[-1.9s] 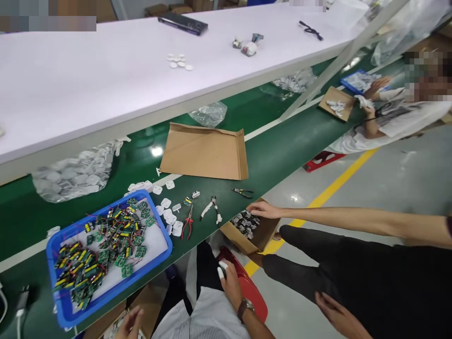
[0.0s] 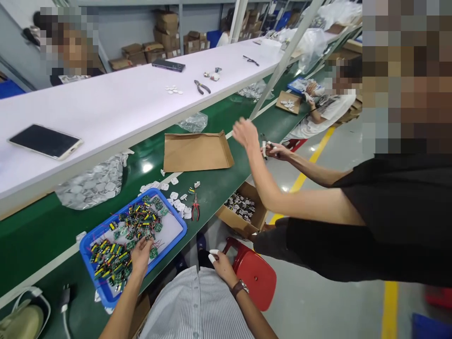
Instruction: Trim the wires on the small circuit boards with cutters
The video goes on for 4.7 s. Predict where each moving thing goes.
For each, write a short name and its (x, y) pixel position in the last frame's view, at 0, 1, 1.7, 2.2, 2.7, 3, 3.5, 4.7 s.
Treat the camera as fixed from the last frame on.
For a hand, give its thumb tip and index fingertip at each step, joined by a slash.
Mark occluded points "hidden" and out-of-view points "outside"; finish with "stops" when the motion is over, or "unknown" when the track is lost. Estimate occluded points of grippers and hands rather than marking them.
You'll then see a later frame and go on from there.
small green circuit board with wires: (150, 247) (165, 235) (153, 254) stops
left hand: (152, 237)/(149, 234) (168, 236)/(167, 230) (173, 251)/(172, 259) (172, 270)/(171, 281) (177, 276)/(180, 287) (179, 282)/(184, 291) (174, 274)/(178, 278) (171, 276)/(176, 280)
right hand: (208, 252)/(208, 249) (207, 256)/(208, 255) (205, 256)/(203, 254) outside (196, 337)/(193, 326) (198, 317)/(199, 314) (185, 321)/(187, 314) (180, 329)/(179, 324)

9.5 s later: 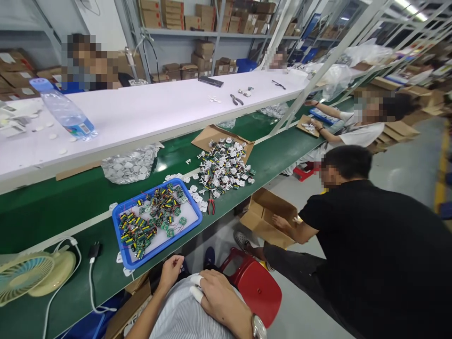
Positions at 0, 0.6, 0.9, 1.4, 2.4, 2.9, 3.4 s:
left hand: (184, 254)/(184, 261) (185, 250)/(186, 247) (191, 251)/(190, 249) (195, 248)/(193, 246) (185, 254)/(186, 253) (184, 251)/(185, 253) (182, 255)/(182, 256)
right hand: (196, 287)/(196, 288) (200, 285)/(204, 285) (205, 283)/(209, 280) (207, 279)/(213, 276) (206, 285)/(204, 287) (204, 284)/(197, 283) (202, 286)/(195, 290)

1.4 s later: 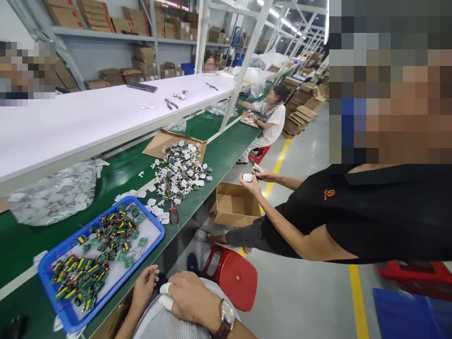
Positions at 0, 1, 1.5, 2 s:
left hand: (157, 269)/(156, 267) (147, 280)/(149, 278) (146, 277)/(149, 278) (144, 282)/(146, 283)
right hand: (162, 302)/(170, 295) (163, 309)/(161, 313) (160, 309)/(153, 311) (156, 313)/(149, 322)

